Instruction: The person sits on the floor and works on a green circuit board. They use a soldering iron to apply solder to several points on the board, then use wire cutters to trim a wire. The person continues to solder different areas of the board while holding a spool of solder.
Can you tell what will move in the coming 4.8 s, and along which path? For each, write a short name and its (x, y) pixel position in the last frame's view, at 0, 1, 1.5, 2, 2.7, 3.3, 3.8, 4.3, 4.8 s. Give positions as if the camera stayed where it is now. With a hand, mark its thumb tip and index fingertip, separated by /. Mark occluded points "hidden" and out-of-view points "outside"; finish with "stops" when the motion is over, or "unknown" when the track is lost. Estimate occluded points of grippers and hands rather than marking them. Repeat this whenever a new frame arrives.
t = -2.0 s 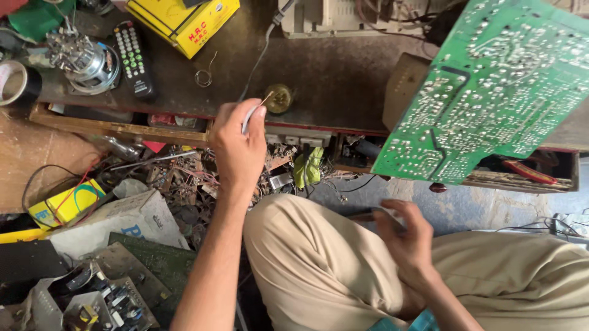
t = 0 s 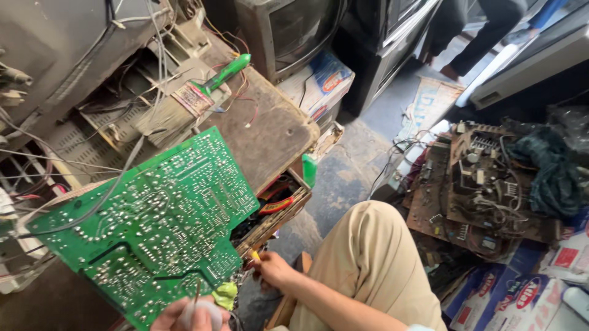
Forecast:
white spool of copper solder wick: hidden (226, 229) (233, 216) (231, 213) stops
yellow-handled soldering iron: (255, 257) (337, 199) (330, 203) (309, 217) (296, 217) (293, 218) stops
right hand: (249, 259)/(244, 265) (342, 226)/(339, 188) (355, 217)/(334, 198) (315, 224)/(313, 208) (303, 224)/(299, 210) stops

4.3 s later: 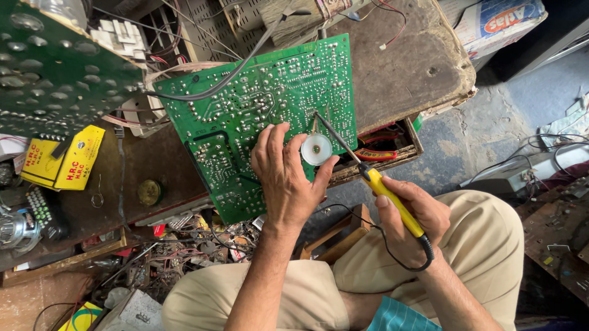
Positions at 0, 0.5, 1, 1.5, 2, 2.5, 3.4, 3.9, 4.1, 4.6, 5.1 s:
white spool of copper solder wick: (316, 149) (316, 150) (316, 152) (318, 155) (319, 158) (319, 161) (319, 165) (318, 167) (319, 169) stops
yellow-handled soldering iron: (378, 184) (377, 184) (377, 187) (376, 189) (374, 191) (373, 194) (375, 199) (375, 200) stops
left hand: (336, 158)/(302, 133) (335, 159)/(302, 133) (335, 163)/(305, 135) (336, 166)/(306, 139) (335, 168)/(307, 141) (334, 171)/(309, 144) (335, 177)/(310, 151) (334, 180)/(310, 154) (333, 181)/(310, 154) (333, 182)/(310, 156) (333, 185)/(311, 159)
right hand: (383, 194)/(387, 179) (382, 195)/(387, 179) (382, 197)/(386, 182) (381, 199)/(386, 184) (381, 202)/(386, 188) (380, 204)/(385, 190) (380, 209)/(386, 194) (380, 211)/(386, 196) stops

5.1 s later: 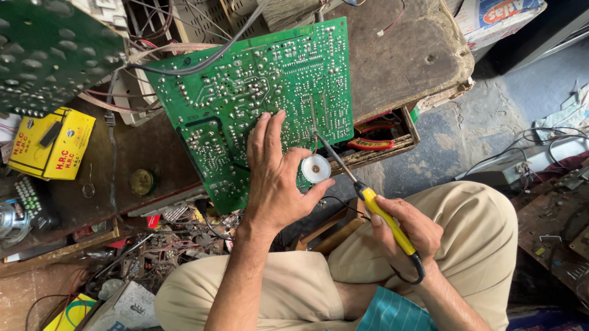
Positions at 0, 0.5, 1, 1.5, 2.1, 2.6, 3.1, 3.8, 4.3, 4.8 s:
white spool of copper solder wick: (316, 168) (316, 168) (318, 164) (318, 164) (319, 163) (319, 164) (319, 161) (320, 156) stops
yellow-handled soldering iron: (373, 200) (379, 204) (391, 203) (384, 197) (382, 197) (384, 197) (381, 194) (377, 191) stops
left hand: (331, 181)/(308, 155) (331, 181)/(309, 156) (333, 179)/(314, 150) (334, 179)/(311, 151) (334, 179)/(313, 152) (334, 179)/(314, 151) (335, 176)/(313, 149) (336, 169)/(310, 142) stops
right hand: (379, 211)/(385, 196) (389, 217)/(394, 204) (399, 214)/(404, 201) (392, 210)/(397, 196) (388, 209)/(393, 194) (390, 209)/(395, 195) (388, 206)/(393, 192) (386, 202)/(390, 187) (384, 199)/(389, 186) (381, 200)/(387, 188)

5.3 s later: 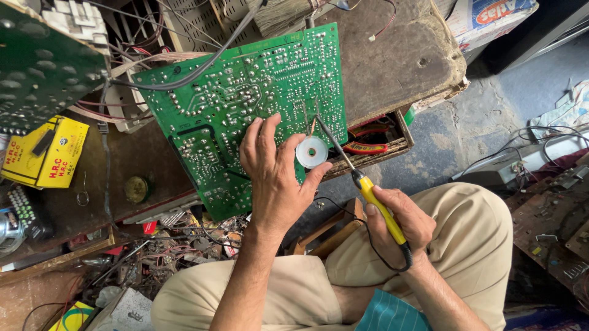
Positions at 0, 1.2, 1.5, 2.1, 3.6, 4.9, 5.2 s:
white spool of copper solder wick: (311, 152) (314, 147) (314, 148) (313, 144) (318, 162) (318, 168) (317, 169)
yellow-handled soldering iron: (366, 188) (367, 182) (367, 181) (368, 177) (372, 196) stops
left hand: (329, 167)/(302, 136) (331, 163)/(303, 133) (331, 162)/(304, 133) (332, 160)/(303, 132) (333, 179)/(310, 149) (330, 187)/(312, 153) (328, 188)/(311, 153)
right hand: (374, 199)/(380, 186) (375, 194)/(379, 180) (374, 193)/(378, 180) (374, 189)/(378, 175) (377, 207)/(383, 192) (379, 210)/(384, 196) (379, 212)/(385, 198)

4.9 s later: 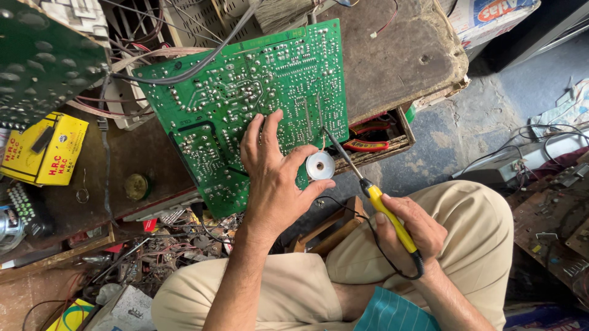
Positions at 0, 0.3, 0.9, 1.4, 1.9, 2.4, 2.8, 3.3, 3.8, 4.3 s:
white spool of copper solder wick: (320, 166) (319, 167) (311, 171) (310, 173) (308, 173) (307, 172) (308, 171) (309, 171) (308, 168) (306, 165)
yellow-handled soldering iron: (376, 199) (376, 199) (404, 219) (383, 206) (375, 203) (368, 205) (374, 201) (369, 201) (369, 199) (368, 193)
left hand: (333, 186)/(314, 151) (330, 187)/(314, 151) (327, 188)/(304, 157) (324, 186)/(301, 160) (323, 185)/(299, 159) (322, 184)/(299, 159) (322, 185)/(298, 158) (323, 185)/(299, 158) (322, 183)/(298, 155) (320, 179)/(296, 151)
right hand: (381, 209)/(387, 195) (381, 211)/(388, 197) (416, 228)/(424, 216) (391, 216)/(396, 204) (383, 213)/(387, 201) (372, 215)/(378, 204) (380, 213)/(386, 200) (378, 212)/(384, 201) (376, 209)/(383, 198) (376, 205)/(383, 193)

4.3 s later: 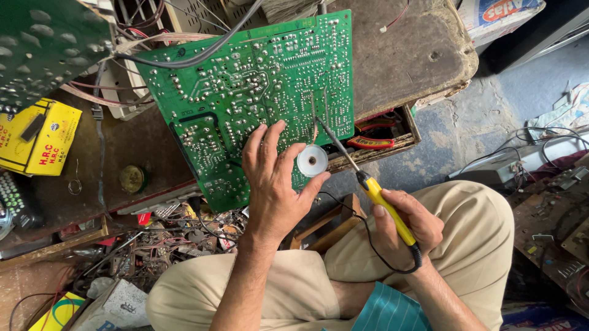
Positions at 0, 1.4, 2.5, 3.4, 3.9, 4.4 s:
white spool of copper solder wick: (312, 161) hidden (313, 152) (314, 148) (314, 148) (315, 142)
yellow-handled soldering iron: (374, 190) (371, 184) (369, 185) (371, 182) (396, 194) (381, 178)
right hand: (381, 202)/(388, 191) (380, 197)/(384, 185) (378, 198)/(383, 186) (379, 196)/(383, 184) (405, 206)/(410, 194) (394, 188)/(397, 177)

